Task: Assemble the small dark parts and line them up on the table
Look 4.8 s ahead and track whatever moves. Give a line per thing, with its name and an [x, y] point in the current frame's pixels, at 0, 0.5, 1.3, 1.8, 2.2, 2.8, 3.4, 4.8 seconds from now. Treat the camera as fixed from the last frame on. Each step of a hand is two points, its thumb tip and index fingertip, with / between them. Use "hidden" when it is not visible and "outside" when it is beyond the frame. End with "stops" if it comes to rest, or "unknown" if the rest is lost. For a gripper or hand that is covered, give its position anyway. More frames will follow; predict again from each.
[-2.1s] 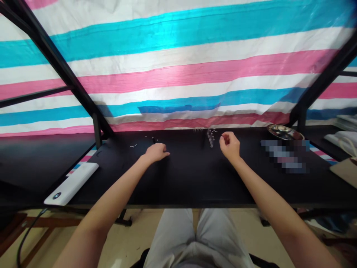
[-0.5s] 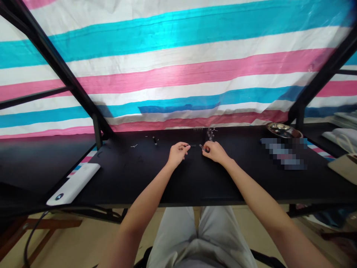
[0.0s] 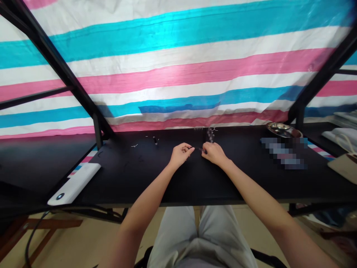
small dark tube: [194, 148] [194, 148] [195, 149] [193, 148] [186, 144] [159, 140] stops
small silver-tipped insert: [200, 149] [199, 147] [198, 149] [195, 149] [187, 147] hidden hidden [161, 143]
left hand: [194, 149]/[191, 149] [193, 150]/[192, 149] [195, 153]/[193, 151] [196, 151]/[194, 149] [189, 147]/[187, 148] [162, 142]/[160, 143] [163, 144]/[161, 145] [204, 143]/[204, 138]
right hand: [204, 151]/[204, 152] [202, 148]/[201, 147] [200, 151]/[196, 145] [199, 151]/[194, 147] [195, 157]/[191, 143] [196, 156]/[190, 146] [196, 155]/[190, 147] [210, 142]/[212, 142]

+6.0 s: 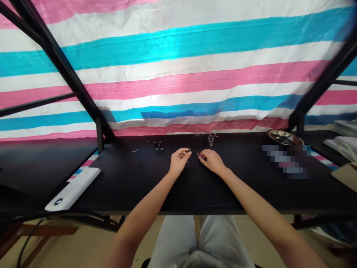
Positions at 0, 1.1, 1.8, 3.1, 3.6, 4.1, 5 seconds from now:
small dark tube: [190, 152] [193, 154] [194, 154] [190, 151] [166, 145] stops
small silver-tipped insert: [197, 154] [199, 155] [198, 155] [193, 154] hidden hidden [167, 148]
left hand: [192, 152]/[190, 151] [193, 156]/[191, 154] [193, 155]/[191, 153] [193, 153]/[191, 156] [168, 148]/[166, 149] [168, 149]/[166, 150] [197, 154]/[198, 152]
right hand: [200, 157]/[201, 158] [205, 157]/[205, 158] [200, 156]/[201, 156] [197, 158]/[194, 153] [200, 157]/[197, 154] [200, 157]/[197, 155] [211, 147]/[214, 146]

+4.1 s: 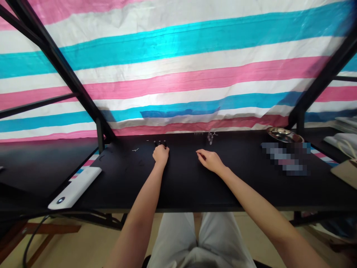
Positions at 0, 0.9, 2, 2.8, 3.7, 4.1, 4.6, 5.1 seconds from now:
small dark tube: hidden hidden [202, 137] [205, 141] [208, 144] [207, 143] [194, 147] [188, 150]
small silver-tipped insert: hidden [211, 144] [209, 142] [210, 145] [211, 145] [209, 145] [195, 150] [190, 153]
left hand: [167, 148]/[166, 149] [196, 152]/[197, 150] [200, 139]/[199, 138] [202, 141]/[203, 141] [210, 145]/[210, 145] [209, 144]/[208, 143] [196, 150]/[193, 152] [191, 154]/[189, 156]
right hand: [199, 155]/[196, 153] [211, 146]/[213, 145] [210, 146]/[211, 147] [210, 148]/[211, 148] [211, 147]/[212, 145] [208, 145]/[209, 146] [196, 153]/[196, 152] [192, 156]/[192, 155]

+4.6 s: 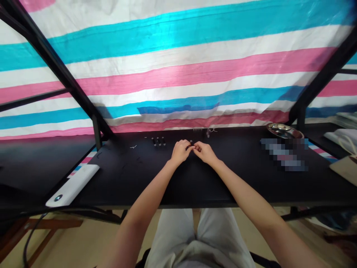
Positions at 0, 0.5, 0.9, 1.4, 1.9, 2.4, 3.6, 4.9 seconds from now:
small dark tube: [192, 144] [186, 147] [175, 142] [170, 140] stops
small silver-tipped insert: [194, 147] [188, 150] hidden hidden hidden [170, 145] stops
small silver-tipped insert: hidden hidden hidden hidden hidden [208, 136] [208, 136] [195, 145]
left hand: [195, 147]/[191, 149] [189, 151]/[187, 153] [177, 145]/[176, 147] [172, 144]/[170, 146] [177, 149]/[175, 150] [199, 144]/[200, 141] [189, 146]/[189, 145] [187, 145]/[186, 143]
right hand: [194, 149]/[194, 149] [190, 153]/[191, 152] [191, 150]/[190, 149] [192, 150]/[190, 150] [205, 147]/[204, 147] [206, 139]/[210, 138] [208, 140]/[208, 140] [199, 147]/[199, 147]

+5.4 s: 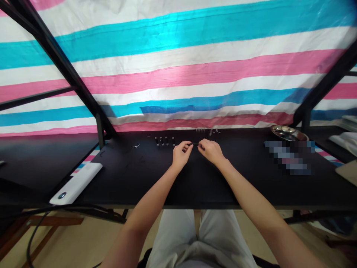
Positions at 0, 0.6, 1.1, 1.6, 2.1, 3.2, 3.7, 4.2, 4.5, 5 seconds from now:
small dark tube: [193, 144] [194, 145] [191, 144] [190, 145] [181, 139] stops
small silver-tipped insert: [198, 145] [197, 146] [194, 148] [192, 148] hidden hidden [181, 144] stops
left hand: [192, 146]/[192, 144] [194, 147]/[193, 145] [195, 147]/[193, 147] [195, 149]/[193, 150] [183, 143]/[181, 144] [192, 153]/[188, 150] [205, 144]/[204, 139] [208, 139]/[206, 127] [208, 136]/[207, 129] [206, 135]/[205, 135]
right hand: [200, 146]/[200, 147] [199, 147]/[200, 149] [196, 149]/[197, 150] [195, 150]/[195, 150] [194, 152]/[193, 151] [209, 145]/[208, 146] [211, 140]/[213, 138] [210, 135]/[211, 134] stops

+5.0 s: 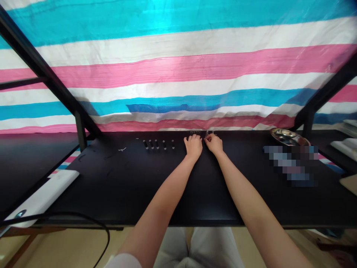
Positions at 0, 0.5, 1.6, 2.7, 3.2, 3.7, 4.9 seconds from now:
small dark tube: [202, 138] [202, 142] [193, 145] [194, 147] [186, 144] [180, 142] [180, 143]
small silver-tipped insert: [207, 137] [206, 140] [199, 144] [197, 149] hidden hidden [180, 147]
left hand: [201, 139]/[200, 139] [202, 144]/[202, 145] [190, 144]/[192, 145] [194, 145]/[193, 146] [197, 147]/[201, 148] [186, 143]/[191, 144] [190, 163]/[190, 161]
right hand: [205, 139]/[206, 140] [205, 142]/[205, 142] [202, 148]/[203, 149] [193, 150]/[195, 152] unknown

